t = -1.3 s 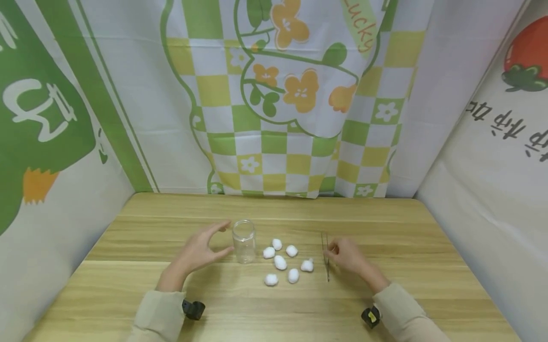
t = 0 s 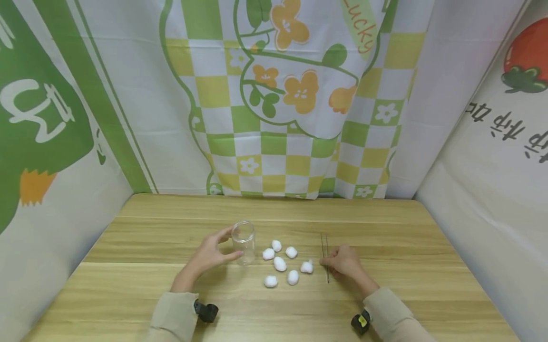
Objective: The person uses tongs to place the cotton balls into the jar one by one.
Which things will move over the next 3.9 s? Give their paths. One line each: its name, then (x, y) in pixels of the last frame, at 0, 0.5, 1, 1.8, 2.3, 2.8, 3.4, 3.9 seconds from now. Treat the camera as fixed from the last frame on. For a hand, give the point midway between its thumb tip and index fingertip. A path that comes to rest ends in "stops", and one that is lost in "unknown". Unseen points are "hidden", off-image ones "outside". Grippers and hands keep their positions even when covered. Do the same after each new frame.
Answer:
right hand: (317, 262) (319, 263) (323, 258) (322, 253) (321, 249) (315, 252) (319, 258) (318, 262)

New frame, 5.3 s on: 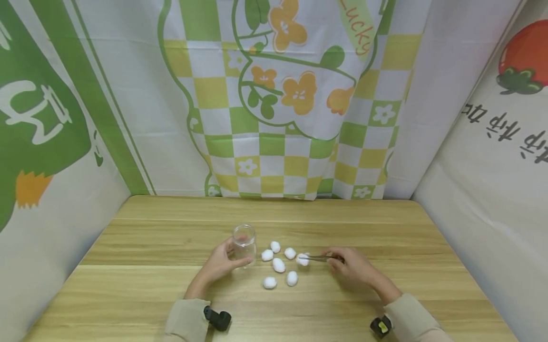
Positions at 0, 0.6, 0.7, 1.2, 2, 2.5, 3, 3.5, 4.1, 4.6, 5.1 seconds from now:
metal tongs: (321, 258) (314, 249) (313, 248) (307, 244) (292, 237) (286, 234) (278, 234) (272, 234) (267, 233) (269, 234) (276, 235)
white cotton ball: (303, 259) (293, 249) (293, 248) (286, 243) (272, 236) (266, 233) (256, 233) (251, 233) (246, 236) (247, 258) (247, 258)
right hand: (316, 256) (308, 247) (307, 246) (301, 242) (287, 235) (282, 232) (273, 232) (267, 232) (263, 233) (265, 234) (270, 235)

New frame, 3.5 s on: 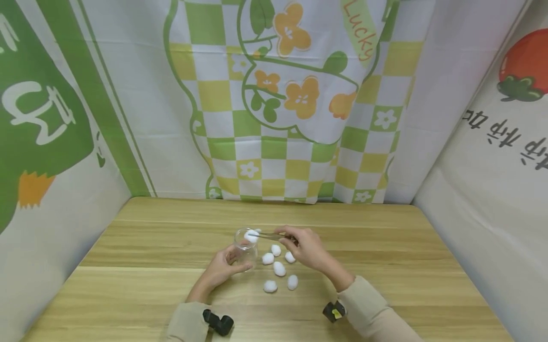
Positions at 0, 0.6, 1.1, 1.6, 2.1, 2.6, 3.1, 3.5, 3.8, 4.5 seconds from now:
metal tongs: (273, 237) (269, 236) (270, 237) (278, 238) (285, 240) (290, 244) stops
white cotton ball: (252, 236) (247, 238) (248, 261) stops
right hand: (269, 235) (264, 236) (266, 237) (272, 238) (277, 239) (282, 243) (285, 247) stops

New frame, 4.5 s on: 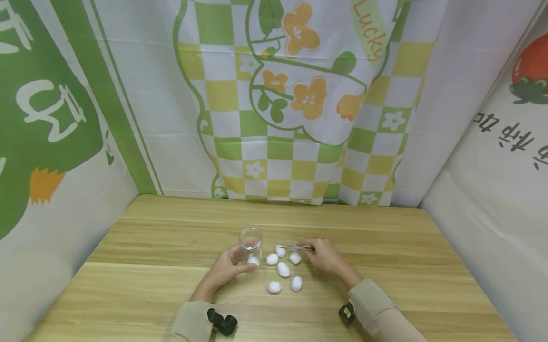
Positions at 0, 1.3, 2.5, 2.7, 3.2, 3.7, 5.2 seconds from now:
metal tongs: (296, 247) (294, 249) (296, 243) (296, 242) (294, 239) (293, 235) (277, 231)
white cotton ball: (281, 251) (279, 252) (279, 244) (279, 243) (276, 238) (274, 234) (256, 230)
right hand: (291, 246) (291, 248) (292, 242) (291, 242) (290, 239) (289, 236) (273, 231)

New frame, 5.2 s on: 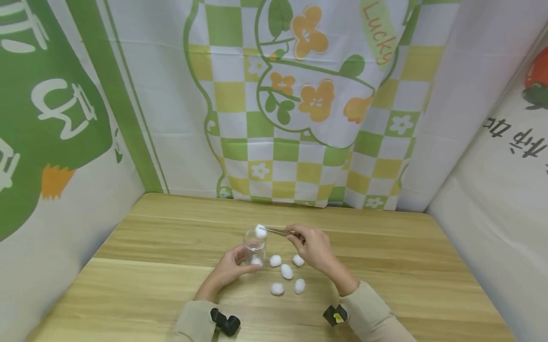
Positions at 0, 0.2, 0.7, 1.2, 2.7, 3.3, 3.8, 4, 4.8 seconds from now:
metal tongs: (282, 233) (281, 233) (280, 237) (284, 240) (298, 248) (304, 250) (310, 253) (312, 255) (315, 259)
white cotton ball: (260, 231) (259, 231) (258, 236) (260, 241) (261, 254) stops
right hand: (278, 232) (276, 233) (276, 237) (280, 240) (293, 246) (300, 249) (306, 252) (307, 254) (311, 258)

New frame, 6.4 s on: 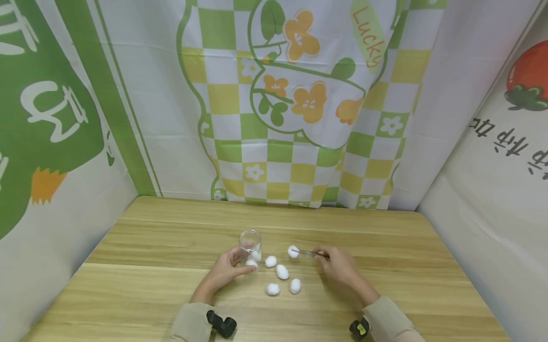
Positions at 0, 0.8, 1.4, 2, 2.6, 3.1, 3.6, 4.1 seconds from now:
metal tongs: (310, 253) (306, 246) (300, 243) (293, 240) (288, 237) (281, 236) (276, 238) (273, 240)
white cotton ball: (293, 252) (288, 244) (282, 240) (274, 236) (268, 234) (260, 234) (255, 235) (253, 253)
right hand: (306, 253) (301, 246) (296, 243) (289, 239) (284, 237) (277, 237) (272, 238) (270, 240)

